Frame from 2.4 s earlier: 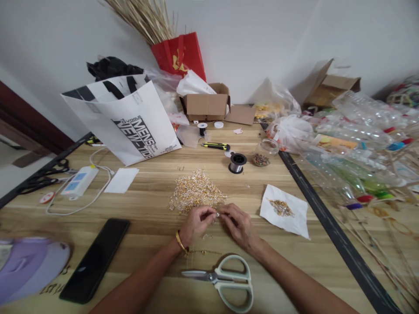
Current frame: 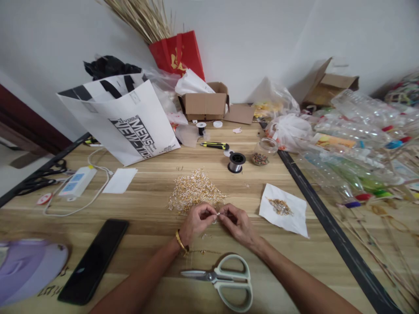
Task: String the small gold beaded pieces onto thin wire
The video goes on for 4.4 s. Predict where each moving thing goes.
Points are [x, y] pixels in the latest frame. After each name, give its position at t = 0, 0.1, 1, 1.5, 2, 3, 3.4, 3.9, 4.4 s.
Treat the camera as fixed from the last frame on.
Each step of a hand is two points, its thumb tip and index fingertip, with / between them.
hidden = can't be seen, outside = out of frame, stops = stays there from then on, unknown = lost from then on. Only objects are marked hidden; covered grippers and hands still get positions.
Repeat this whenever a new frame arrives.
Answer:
right hand: [220, 216]/[220, 219] [220, 216]/[220, 219] [221, 215]/[221, 218] [222, 213]/[222, 217] [221, 214]/[221, 219] [222, 215]/[224, 221] [224, 213]/[226, 219] [226, 208]/[223, 208] [224, 218]/[214, 208]

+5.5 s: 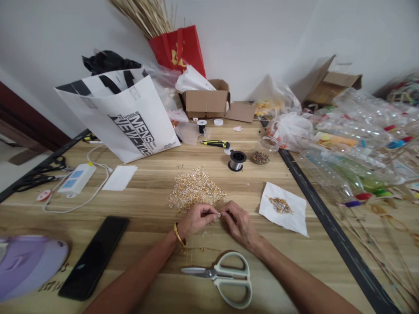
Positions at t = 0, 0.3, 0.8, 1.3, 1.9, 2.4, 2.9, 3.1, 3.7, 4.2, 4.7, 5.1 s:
left hand: [219, 217]/[219, 221] [219, 218]/[218, 222] [219, 215]/[218, 218] [218, 211]/[218, 213] [218, 211]/[216, 212] [218, 214]/[217, 213] [218, 211]/[216, 215] [219, 210]/[215, 215] [220, 213]/[217, 216] [220, 216]/[219, 213] [219, 215]/[218, 215] [218, 216]/[220, 212]
right hand: [224, 213]/[221, 218] [224, 213]/[222, 217] [224, 213]/[219, 209] [219, 217]/[219, 209] [221, 211]/[220, 205] [224, 209]/[223, 208] [224, 211]/[223, 209] [219, 219]/[221, 216] [222, 215]/[221, 220] stops

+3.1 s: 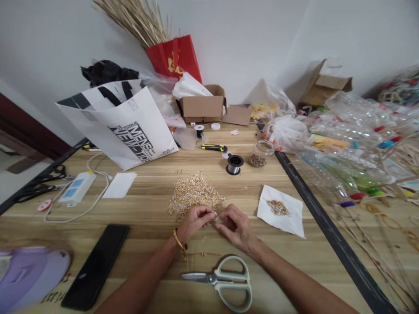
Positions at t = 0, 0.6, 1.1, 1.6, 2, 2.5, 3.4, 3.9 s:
left hand: [218, 215]/[215, 220] [219, 218]/[216, 221] [219, 220]/[218, 217] [218, 220]/[217, 220] [217, 221]/[219, 217] [216, 223]/[218, 211] [213, 214]/[209, 214] [212, 213]/[208, 211]
right hand: [218, 224]/[220, 221] [221, 219]/[220, 225] [222, 219]/[221, 225] [221, 219]/[221, 225] [222, 220]/[220, 225] [221, 219]/[221, 225] [223, 271]/[220, 266] [239, 289]/[225, 279]

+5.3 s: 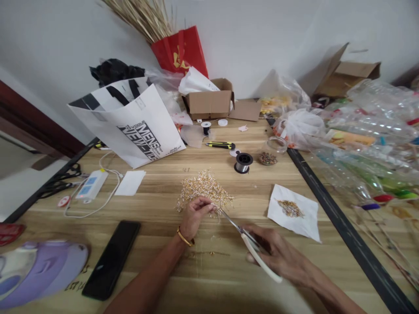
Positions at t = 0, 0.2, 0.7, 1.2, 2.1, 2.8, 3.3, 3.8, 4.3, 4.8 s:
white-handled scissors: [245, 235] [244, 231] [235, 225] [233, 224] [234, 223] [239, 227] [239, 262] stops
right hand: [246, 256]/[237, 232] [243, 249]/[235, 230] [234, 241]/[229, 228] [235, 238]/[225, 218] [235, 233]/[225, 216] [245, 237]/[236, 227] [240, 265]/[235, 260] [215, 210]/[214, 210] [222, 203]/[223, 207] [223, 202]/[223, 205]

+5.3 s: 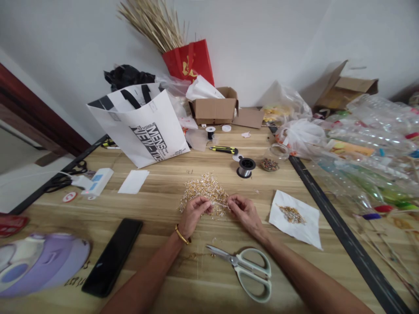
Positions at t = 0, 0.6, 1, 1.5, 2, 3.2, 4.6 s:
left hand: [211, 203]/[211, 205] [210, 202]/[210, 204] [212, 204]/[211, 207] [219, 211]/[217, 213] [217, 211]/[218, 207] [213, 205]/[211, 201] [213, 206]/[216, 206]
right hand: [228, 201]/[227, 206] [237, 192]/[226, 201] [234, 192]/[229, 208] [220, 215]/[217, 206] [220, 212]/[219, 214] [233, 210]/[229, 210] [220, 214]/[217, 215]

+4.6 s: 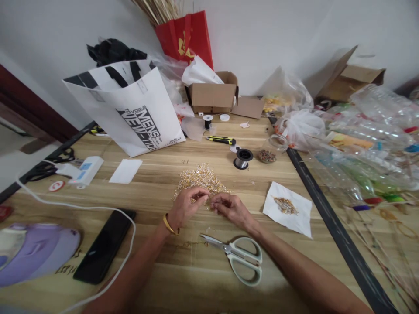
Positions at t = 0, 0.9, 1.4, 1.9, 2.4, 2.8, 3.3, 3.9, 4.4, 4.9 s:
left hand: [208, 197]/[211, 197] [189, 214]/[189, 220] [208, 206]/[212, 204] [209, 206]/[212, 208] [210, 203]/[213, 203] [213, 207]/[218, 198] [208, 206]/[210, 207] [208, 206]/[211, 206] [210, 210]/[210, 209] [209, 206]/[207, 207]
right hand: [214, 205]/[211, 206] [215, 208]/[209, 203] [215, 206]/[211, 208] [216, 208]/[211, 209] [219, 202]/[215, 202] [220, 202]/[218, 200] [217, 201]/[217, 201] [216, 203]/[217, 202] [214, 203]/[215, 203] [234, 245]/[226, 239]

